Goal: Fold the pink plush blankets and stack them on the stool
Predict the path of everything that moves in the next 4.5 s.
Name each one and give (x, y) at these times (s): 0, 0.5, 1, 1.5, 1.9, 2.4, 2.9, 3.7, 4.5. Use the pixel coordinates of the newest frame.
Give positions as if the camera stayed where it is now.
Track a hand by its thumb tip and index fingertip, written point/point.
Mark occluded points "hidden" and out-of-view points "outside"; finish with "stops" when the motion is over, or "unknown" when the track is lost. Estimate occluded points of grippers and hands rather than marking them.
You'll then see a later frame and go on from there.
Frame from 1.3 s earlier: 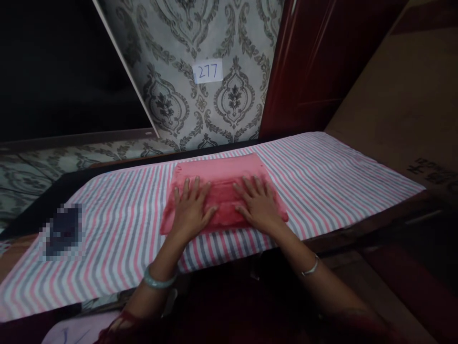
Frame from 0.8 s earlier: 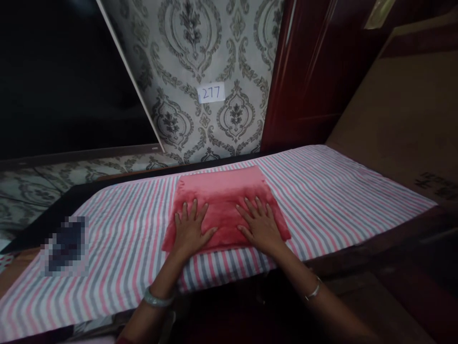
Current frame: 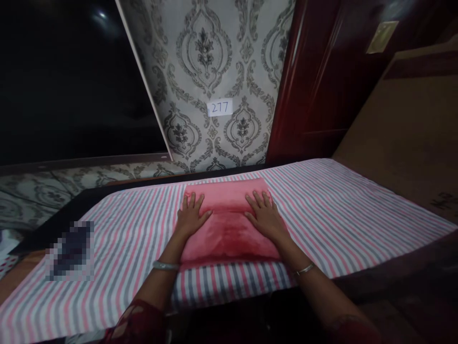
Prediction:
left hand: (210, 210)/(202, 195) (230, 267)/(235, 244) (217, 260)/(221, 238) (208, 265)/(208, 239) (207, 262)/(207, 238) (206, 257)/(206, 235) (205, 228)/(206, 220) (213, 189)/(207, 183) (241, 201)/(241, 189)
right hand: (245, 212)/(247, 196) (225, 233)/(213, 224) (215, 209)/(206, 199) (204, 194)/(202, 184) (190, 200)/(189, 190) (248, 202)/(250, 188) (246, 219)/(240, 204) (252, 184)/(252, 182) (245, 242)/(241, 221)

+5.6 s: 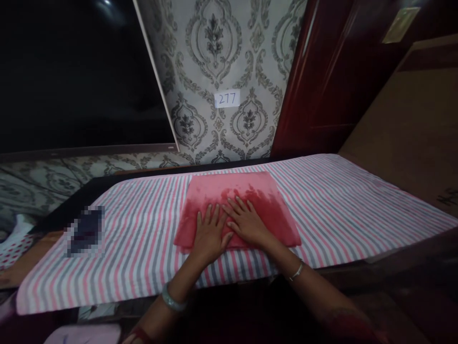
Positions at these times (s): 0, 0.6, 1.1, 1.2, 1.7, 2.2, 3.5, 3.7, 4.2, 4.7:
folded pink plush blanket: (235, 205) (235, 205) (235, 205) (235, 205) (235, 205) (235, 205) (231, 203) (232, 203) (239, 178) (232, 221)
left hand: (230, 231)/(227, 212) (193, 244)/(189, 225) (185, 213)/(181, 209) (189, 211)/(183, 205) (195, 211)/(189, 201) (184, 212)/(183, 206) (183, 227)/(186, 212) (184, 216)/(188, 203) (160, 137)/(162, 134) (199, 179)/(195, 184)
right hand: (227, 222)/(222, 206) (229, 222)/(223, 207) (286, 199)/(288, 188) (288, 204)/(286, 201) (280, 210)/(277, 198) (286, 213)/(288, 201) (286, 239)/(283, 218) (288, 237)/(281, 218) (321, 150)/(315, 138) (262, 177)/(261, 177)

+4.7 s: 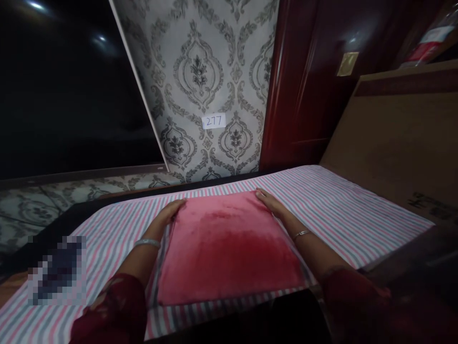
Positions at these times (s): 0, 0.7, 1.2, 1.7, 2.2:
left hand: (191, 200)/(186, 205) (186, 199)/(184, 201) (216, 212)/(212, 200) (215, 211)/(209, 200) (200, 209)/(194, 200)
right hand: (253, 193)/(252, 193) (254, 194)/(256, 190) (229, 209)/(229, 199) (233, 208)/(233, 198) (245, 207)/(245, 196)

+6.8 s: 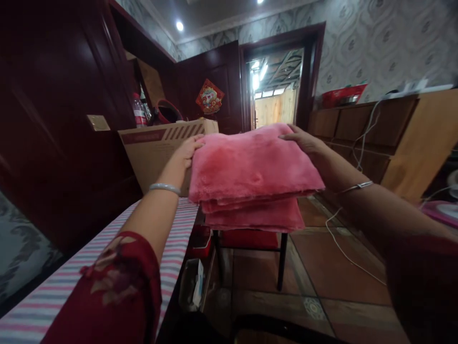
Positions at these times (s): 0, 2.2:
folded pink plush blanket: (252, 165) (263, 182)
left hand: (208, 148)/(207, 141) (140, 273)/(138, 256)

